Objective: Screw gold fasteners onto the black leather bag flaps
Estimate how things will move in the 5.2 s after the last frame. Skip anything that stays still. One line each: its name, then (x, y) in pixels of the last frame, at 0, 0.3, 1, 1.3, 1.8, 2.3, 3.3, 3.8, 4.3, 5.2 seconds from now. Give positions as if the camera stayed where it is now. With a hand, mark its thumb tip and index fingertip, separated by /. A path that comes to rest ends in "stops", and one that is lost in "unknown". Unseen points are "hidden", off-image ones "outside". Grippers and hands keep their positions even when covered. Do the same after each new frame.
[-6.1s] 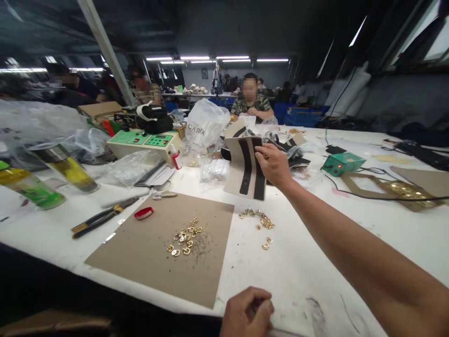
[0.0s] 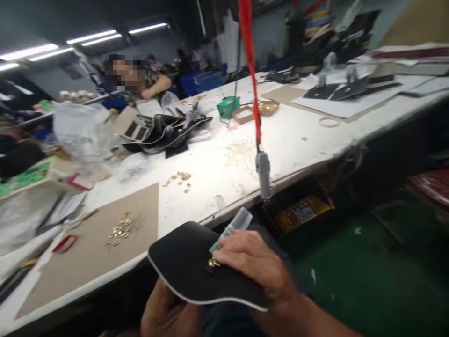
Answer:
black leather bag flap with beige striped back: (200, 267) (182, 297) (172, 297) (184, 275) (206, 251) (203, 246) (198, 242) (200, 244) (200, 250) (201, 242)
gold ring fastener: (213, 263) (187, 289) (169, 280) hidden hidden hidden hidden hidden hidden hidden
right hand: (224, 281)/(211, 261) (203, 301)/(184, 289) (186, 289)/(164, 287) (178, 241)/(185, 241) (193, 216)/(200, 216) (191, 215)/(197, 215) (224, 178)/(225, 180) (217, 178)/(220, 182) (185, 218)/(188, 221) (240, 187)/(260, 178)

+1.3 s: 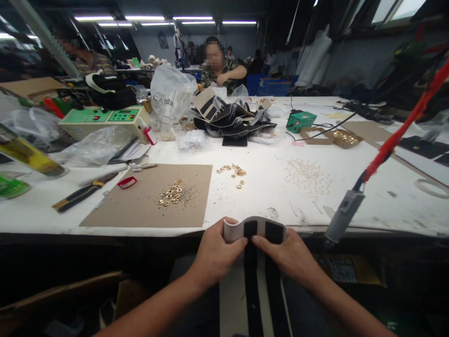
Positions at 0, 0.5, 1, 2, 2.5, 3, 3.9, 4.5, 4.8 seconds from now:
black leather bag flap with beige striped back: (254, 276) (257, 256) (256, 249) (253, 243) (256, 246) (256, 253) (257, 245) (258, 248) (257, 250)
grey electric screwdriver with red cord: (344, 216) (344, 216) (344, 216) (344, 216) (344, 216) (344, 216) (342, 214) (305, 182) (272, 181)
left hand: (244, 239)/(241, 234) (243, 217)/(241, 208) (246, 220)/(247, 211) (246, 220)/(246, 210) (248, 223)/(246, 212) (249, 223)/(246, 212) (248, 221)/(248, 210) (250, 223)/(248, 211) (251, 224)/(247, 211)
right hand: (254, 236)/(253, 238) (249, 213)/(254, 216) (248, 211)/(252, 214) (286, 190)/(285, 192) (283, 187)/(283, 192) (245, 212)/(246, 216) (327, 213)/(347, 213) (267, 184)/(276, 172) (241, 184)/(244, 177)

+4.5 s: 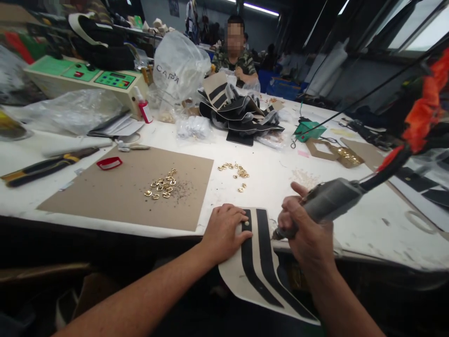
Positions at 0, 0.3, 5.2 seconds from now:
grey electric screwdriver with red cord: (326, 204) (285, 194) hidden
right hand: (289, 201)/(297, 187) (256, 194)/(259, 185) (165, 196)/(162, 194)

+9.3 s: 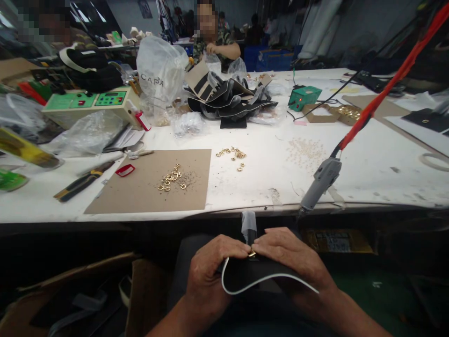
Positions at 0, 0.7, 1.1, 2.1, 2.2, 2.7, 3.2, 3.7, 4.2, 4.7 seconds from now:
black leather bag flap with beige striped back: (260, 274) (250, 255) (252, 246) (253, 251) (254, 249) (246, 235) (248, 242) (248, 245) (248, 247) (249, 249)
left hand: (246, 265)/(250, 263) (240, 233)/(241, 222) (239, 201)/(239, 195) (242, 206)/(242, 199) (242, 206)/(242, 199) (239, 203)/(240, 197) (241, 205)/(241, 197) stops
right hand: (267, 272)/(254, 255) (249, 231)/(247, 234) (245, 200)/(245, 200) (247, 198)/(251, 201) (252, 194)/(255, 198) (280, 167)/(280, 162) (280, 167)/(281, 169) (278, 163)/(279, 168) (242, 198)/(244, 203) (241, 199)/(244, 202)

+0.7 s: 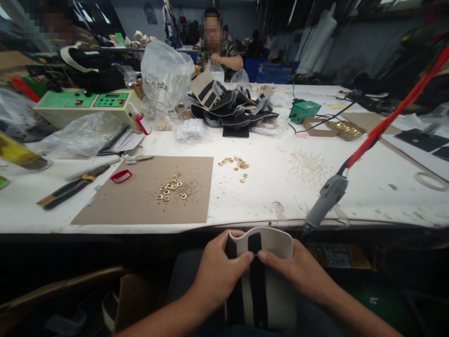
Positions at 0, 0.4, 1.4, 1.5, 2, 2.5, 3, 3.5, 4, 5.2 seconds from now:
black leather bag flap with beige striped back: (261, 279) (259, 265) (260, 270) (261, 268) (252, 252) (255, 260) (255, 263) stops
grey electric screwdriver with red cord: (326, 201) (326, 201) (326, 201) (326, 201) (326, 201) (326, 201) (326, 201) (326, 201) (326, 201) (318, 180)
left hand: (250, 253)/(250, 240) (245, 215)/(245, 208) (248, 219)/(248, 212) (247, 219)/(248, 212) (244, 216)/(246, 210) (247, 218)/(247, 210) stops
right hand: (260, 252)/(256, 254) (251, 213)/(250, 213) (253, 211)/(257, 214) (258, 207)/(261, 211) (285, 179)/(285, 174) (284, 179)/(285, 181) (283, 175)/(284, 180) (248, 212)/(250, 217) (247, 212)/(250, 215) (283, 187)/(290, 189)

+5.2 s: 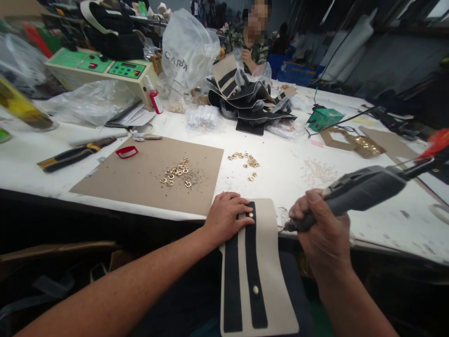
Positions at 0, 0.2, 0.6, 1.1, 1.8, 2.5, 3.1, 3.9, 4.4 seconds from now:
black leather bag flap with beige striped back: (255, 270) (255, 272) (252, 270) (252, 270) (253, 267) (258, 266) (257, 270) (266, 264) (262, 256)
grey electric screwdriver with red cord: (349, 195) (313, 181) (295, 179) (291, 182) (282, 181) (337, 217) (342, 218) stops
gold ring fastener: hidden hidden hidden hidden hidden hidden hidden (286, 239) (278, 233)
left hand: (253, 222)/(253, 211) (254, 222)/(253, 212) (254, 221)/(253, 213) (253, 220)/(253, 213) (254, 221)/(252, 212) (252, 220)/(244, 216) (270, 246)/(252, 219) (265, 251)/(270, 236) (264, 244)/(270, 234)
right hand: (306, 195)/(311, 198) (274, 184)/(278, 191) (260, 184)/(264, 191) (255, 190)/(257, 197) (250, 188)/(253, 196) (329, 228)/(328, 220) (268, 289)/(249, 267) (286, 247)/(285, 241) (280, 237)/(278, 242)

